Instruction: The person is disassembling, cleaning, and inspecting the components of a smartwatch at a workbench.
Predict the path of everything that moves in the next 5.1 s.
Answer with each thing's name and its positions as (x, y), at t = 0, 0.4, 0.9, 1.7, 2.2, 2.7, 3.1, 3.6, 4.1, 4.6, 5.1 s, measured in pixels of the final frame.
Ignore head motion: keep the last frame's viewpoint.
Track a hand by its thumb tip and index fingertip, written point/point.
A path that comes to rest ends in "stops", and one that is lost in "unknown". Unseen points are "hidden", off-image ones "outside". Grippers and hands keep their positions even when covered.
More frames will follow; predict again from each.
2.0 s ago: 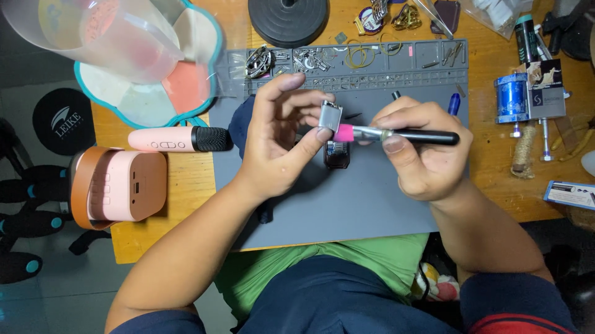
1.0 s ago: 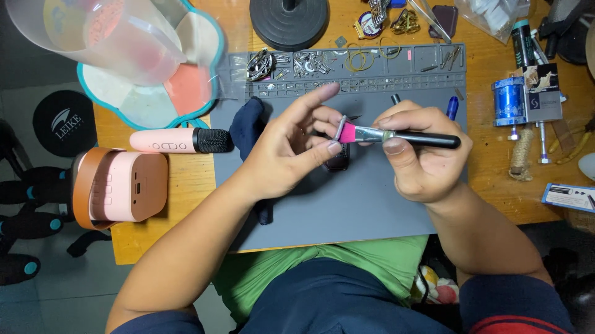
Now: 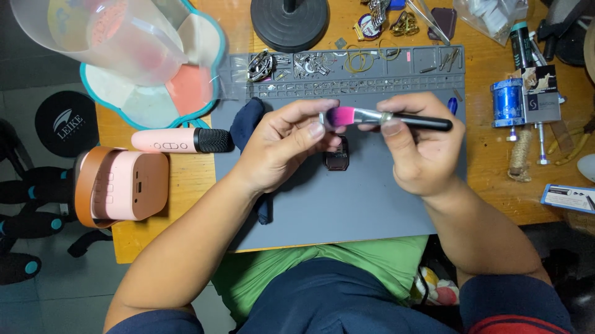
pink-bristled brush with black handle: (389, 119) (390, 118) (403, 120) (392, 112) (405, 114) (394, 114) (406, 111) (409, 122) (396, 119) (389, 127) (400, 122)
silver square smartwatch display module: (324, 121) (324, 121) (330, 117) (329, 119) (331, 119) (329, 117) (336, 127) (335, 128) (335, 127) (325, 116) (325, 114)
left hand: (317, 131)/(334, 104) (314, 129)/(330, 105) (319, 127)/(331, 90) (323, 132)/(336, 101) (325, 132)/(340, 105) (325, 130)/(339, 105) (327, 143)/(339, 108) (328, 145)/(337, 110) (329, 144)/(340, 109) (314, 120)/(327, 96) (316, 122)/(332, 97)
right hand: (386, 124)/(386, 107) (383, 124)/(386, 107) (397, 125)/(398, 106) (391, 118)/(390, 102) (401, 120)/(401, 102) (387, 118)/(390, 102) (398, 112)/(399, 102) (407, 123)/(403, 111) (391, 119)/(390, 111) (386, 129)/(382, 115) (392, 126)/(398, 110)

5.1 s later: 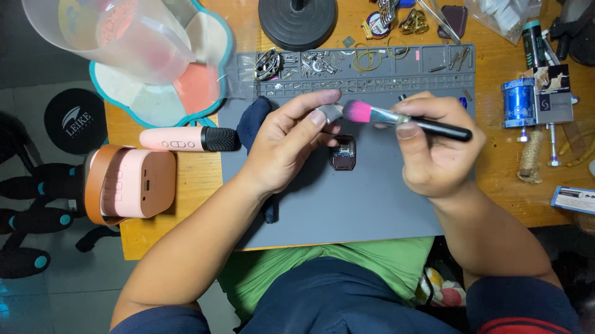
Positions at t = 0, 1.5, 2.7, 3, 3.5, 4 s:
pink-bristled brush with black handle: (406, 122) (401, 117) (399, 123) (399, 122) (421, 115) (408, 115)
left hand: (321, 121)/(337, 95) (328, 134)/(348, 109) (328, 131)/(344, 102) stops
right hand: (398, 125)/(404, 109) (391, 122)/(399, 107) (391, 125)/(398, 112) (392, 125)/(396, 111) (413, 118)/(412, 104) (400, 116)/(401, 104)

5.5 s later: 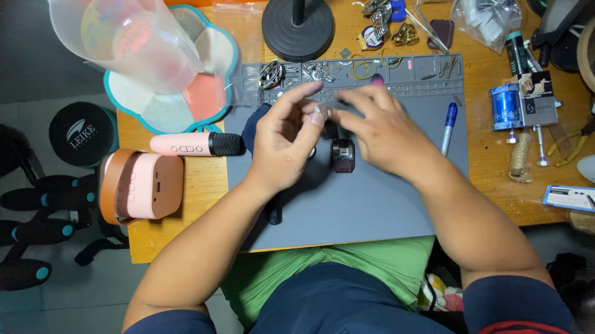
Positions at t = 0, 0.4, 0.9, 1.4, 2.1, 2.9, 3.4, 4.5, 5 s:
silver square smartwatch display module: (319, 110) (311, 107) (323, 117) (322, 115) (343, 133) (347, 121) (345, 121) (337, 127) (342, 142)
black-framed smartwatch cover glass: hidden (331, 132) (341, 118) (346, 114) (344, 132) (345, 121) (343, 121) (337, 127) (342, 143)
left hand: (319, 116)/(323, 87) (309, 110)/(320, 93) (318, 127)/(326, 108) (319, 123)/(324, 100) (340, 136)/(336, 115) (329, 129)/(329, 109) (330, 131)/(333, 114) (329, 128)/(334, 114) (333, 139)/(357, 131)
right hand: (357, 121)/(332, 115) (345, 131)/(333, 124) (352, 121)/(351, 117) (356, 120)/(354, 114) (353, 121)/(343, 123) (358, 122)/(360, 120) (350, 125)/(360, 116) (336, 139)/(339, 112) (341, 150)/(342, 124)

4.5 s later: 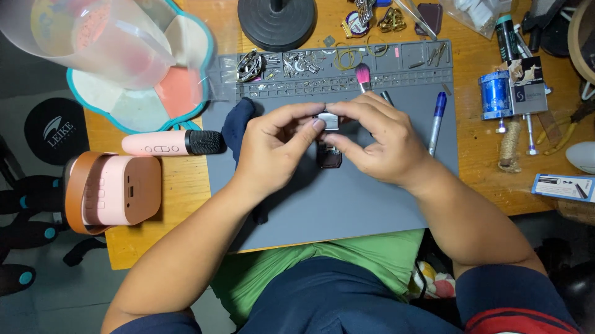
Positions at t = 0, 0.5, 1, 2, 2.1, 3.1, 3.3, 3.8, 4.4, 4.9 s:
silver square smartwatch display module: (327, 122) (333, 139) (329, 126) (326, 124) (325, 123) (324, 131) (328, 129) (329, 139) (328, 129) (332, 134)
black-framed smartwatch cover glass: (327, 122) (333, 139) (329, 126) (326, 124) (325, 123) (324, 131) (327, 129) (329, 139) (328, 129) (332, 134)
yellow rubber band: (377, 47) (377, 47) (377, 47) (378, 50) (383, 52) (356, 114) (358, 114) (348, 121) stops
left hand: (320, 123)/(324, 107) (323, 136)/(349, 126) (314, 127)/(335, 104) (310, 123)/(334, 108) (310, 124)/(333, 107) (322, 130)/(322, 114) (321, 130)/(324, 117) (326, 139)/(329, 136) (324, 133)/(328, 129) (327, 137)/(326, 117)
right hand: (326, 135)/(329, 106) (332, 148)/(332, 119) (393, 56)/(391, 36) (388, 50)/(386, 47) (395, 47)/(392, 45) (327, 138)/(334, 120) (329, 133)/(336, 116) (332, 140)/(331, 128) (322, 144)/(329, 116) (331, 139)/(332, 120)

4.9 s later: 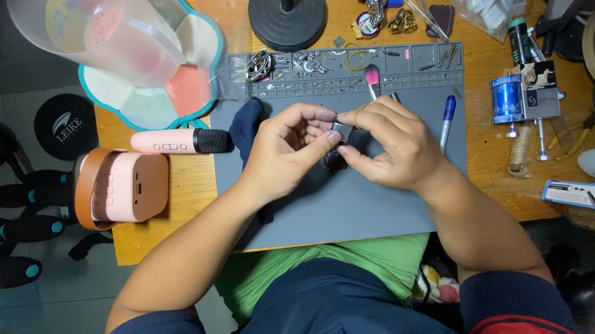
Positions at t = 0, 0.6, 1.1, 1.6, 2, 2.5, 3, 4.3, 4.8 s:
silver square smartwatch display module: (341, 132) (340, 131) (340, 134) (341, 131) (329, 122) (325, 135) (320, 127) (338, 147) (329, 133)
black-framed smartwatch cover glass: (341, 132) (340, 131) (340, 134) (341, 131) (330, 123) (326, 135) (321, 128) (338, 149) (329, 134)
yellow rubber band: (358, 115) (361, 114) (361, 115) (350, 127) (326, 139) (324, 151) (323, 155) (340, 141) (325, 149)
left hand: (336, 135)/(334, 115) (334, 133)/(330, 114) (335, 136)/(335, 118) (332, 135)/(333, 124) (320, 118)/(319, 105) (313, 124)/(312, 113) (307, 122)/(306, 110) (330, 139)/(332, 125) (324, 128)/(323, 118)
right hand: (340, 138)/(341, 118) (339, 138)/(341, 116) (339, 140)/(344, 119) (339, 171)/(345, 151) (332, 180)/(332, 169) (325, 172)/(327, 183) (319, 192)/(321, 194) (353, 135)/(354, 150) (338, 161)/(324, 153)

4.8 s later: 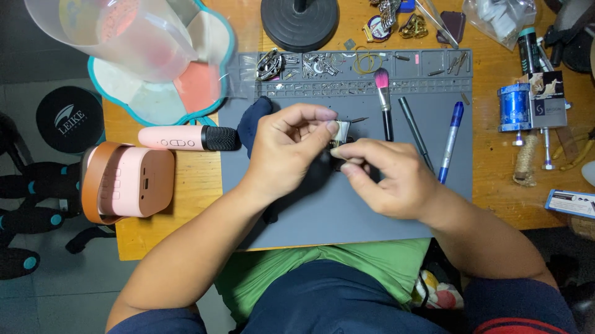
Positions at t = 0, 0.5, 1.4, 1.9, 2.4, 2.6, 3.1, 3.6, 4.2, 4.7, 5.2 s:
silver square smartwatch display module: (339, 133) (343, 142) (329, 121) (338, 128) (351, 155) (340, 129) (332, 124) (347, 185) (340, 132) (321, 117) (326, 124)
black-framed smartwatch cover glass: (339, 134) (344, 143) (330, 122) (339, 129) (352, 156) (341, 129) (333, 124) (348, 186) (341, 132) (322, 118) (327, 125)
yellow rubber band: (336, 148) (341, 137) (327, 139) (337, 134) (350, 157) (338, 134) (331, 132) (348, 181) (341, 137) (319, 130) (324, 133)
left hand: (334, 127)/(334, 118) (332, 129)/(335, 118) (320, 115)/(320, 105) (328, 120)/(328, 108) (344, 150)/(347, 145) (331, 128)/(332, 119) (320, 117)/(322, 106) (334, 175)/(340, 165) (328, 131)/(332, 124) (305, 113)/(310, 101) (312, 112)/(314, 105)
right hand: (348, 161)/(335, 153) (360, 144)/(357, 154) (345, 156)/(332, 145) (352, 148)/(341, 148) (404, 154)/(382, 94) (360, 175)/(355, 152) (350, 149)/(350, 134) (434, 158)/(387, 104) (375, 206)/(372, 131) (345, 203)/(347, 168) (335, 195)/(331, 178)

